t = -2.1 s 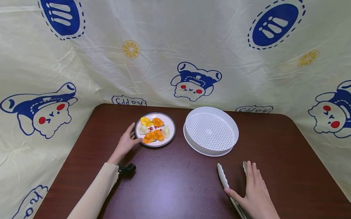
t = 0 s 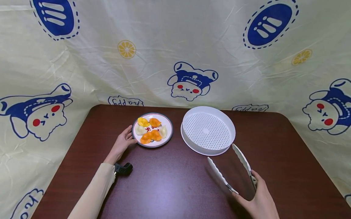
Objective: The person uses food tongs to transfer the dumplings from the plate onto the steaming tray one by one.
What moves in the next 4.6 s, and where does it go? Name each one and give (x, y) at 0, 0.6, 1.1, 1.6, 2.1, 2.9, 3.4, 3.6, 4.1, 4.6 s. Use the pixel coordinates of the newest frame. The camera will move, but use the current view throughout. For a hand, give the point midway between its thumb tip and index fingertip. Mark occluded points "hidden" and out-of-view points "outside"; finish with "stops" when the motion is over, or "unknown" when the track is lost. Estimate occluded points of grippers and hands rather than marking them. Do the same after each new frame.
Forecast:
white-tipped metal tongs: (241, 184) (233, 173) (215, 157) (197, 141) (184, 136) (177, 135) (176, 137) (180, 135) (202, 127) (222, 127)
orange dumpling: (156, 136) (156, 136) (156, 136) (156, 136) (156, 136) (156, 136) (158, 135) (160, 134) (177, 123) (198, 122)
right hand: (247, 181) (234, 167) (215, 152) (198, 139) (187, 134) (179, 133) (178, 135) (182, 134) (202, 124) (222, 124)

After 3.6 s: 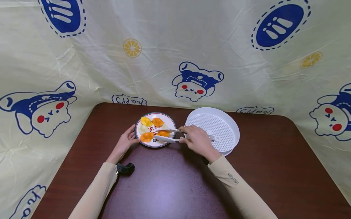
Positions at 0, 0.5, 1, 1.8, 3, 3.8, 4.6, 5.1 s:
white-tipped metal tongs: (184, 136) (206, 128) (227, 129) (242, 130) (210, 128) (190, 131) (190, 131) (200, 128)
orange dumpling: (163, 134) (181, 124) (202, 123) (217, 122) (216, 127) stops
white dumpling: (166, 128) (166, 128) (166, 128) (166, 128) (166, 128) (166, 128) (168, 130) (176, 125)
right hand: (185, 135) (206, 126) (226, 126) (240, 126) (210, 126) (190, 130) (189, 129) (200, 125)

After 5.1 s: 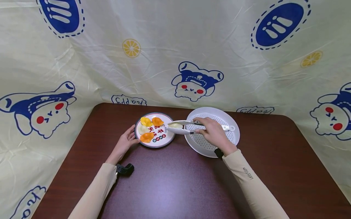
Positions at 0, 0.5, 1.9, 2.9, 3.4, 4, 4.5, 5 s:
white-tipped metal tongs: (200, 128) (218, 128) (227, 126) (188, 128) (181, 125) (183, 125) (188, 123) (205, 123)
white dumpling: (175, 125) (192, 123) (205, 123) stops
orange dumpling: (157, 122) (157, 122) (157, 122) (157, 122) (157, 122) (160, 123) (162, 122) (177, 119)
right hand: (200, 125) (218, 125) (228, 121) (190, 125) (182, 122) (183, 121) (187, 121) (204, 119)

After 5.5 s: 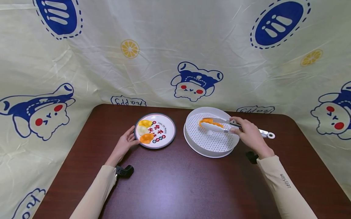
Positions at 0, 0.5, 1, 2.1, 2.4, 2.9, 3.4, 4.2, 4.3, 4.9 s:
white-tipped metal tongs: (236, 128) (253, 135) (248, 132) (184, 131) (177, 131) (175, 133) (185, 131) (229, 132) (236, 134) (256, 141)
orange dumpling: (206, 121) (221, 131) (223, 133) stops
orange dumpling: (146, 138) (146, 138) (146, 138) (146, 138) (146, 138) (147, 137) (156, 133) (196, 129) (202, 131) (218, 137)
right hand: (235, 124) (249, 131) (245, 128) (185, 129) (177, 129) (176, 130) (186, 128) (229, 130) (235, 132) (251, 137)

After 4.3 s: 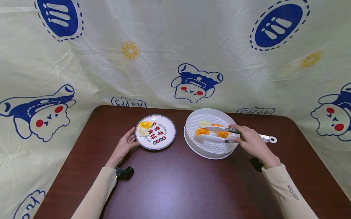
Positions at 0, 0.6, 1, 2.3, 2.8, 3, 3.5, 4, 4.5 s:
white-tipped metal tongs: (236, 136) (256, 142) (256, 140) (192, 133) (175, 134) (169, 134) (172, 133) (192, 128) (216, 130)
orange dumpling: (202, 132) (218, 138) (218, 142) stops
white dumpling: (143, 131) (143, 131) (143, 131) (143, 131) (143, 131) (143, 131) (147, 130) (163, 123) (187, 120)
right hand: (235, 133) (251, 138) (250, 136) (192, 129) (176, 130) (170, 131) (174, 129) (192, 124) (217, 125)

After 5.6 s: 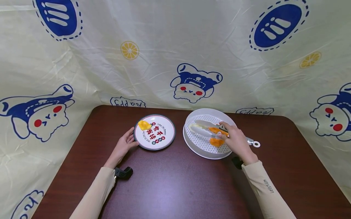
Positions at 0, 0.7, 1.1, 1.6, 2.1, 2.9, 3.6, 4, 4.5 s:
white-tipped metal tongs: (224, 134) (204, 129) (184, 130) (168, 130) (169, 130) (192, 129) (226, 136) (230, 140) (232, 143)
yellow dumpling: (144, 125) (144, 125) (144, 125) (144, 125) (145, 127) (164, 123) (195, 128) (199, 135) (200, 136)
right hand: (224, 129) (203, 124) (185, 126) (169, 126) (170, 126) (193, 124) (226, 132) (229, 136) (231, 138)

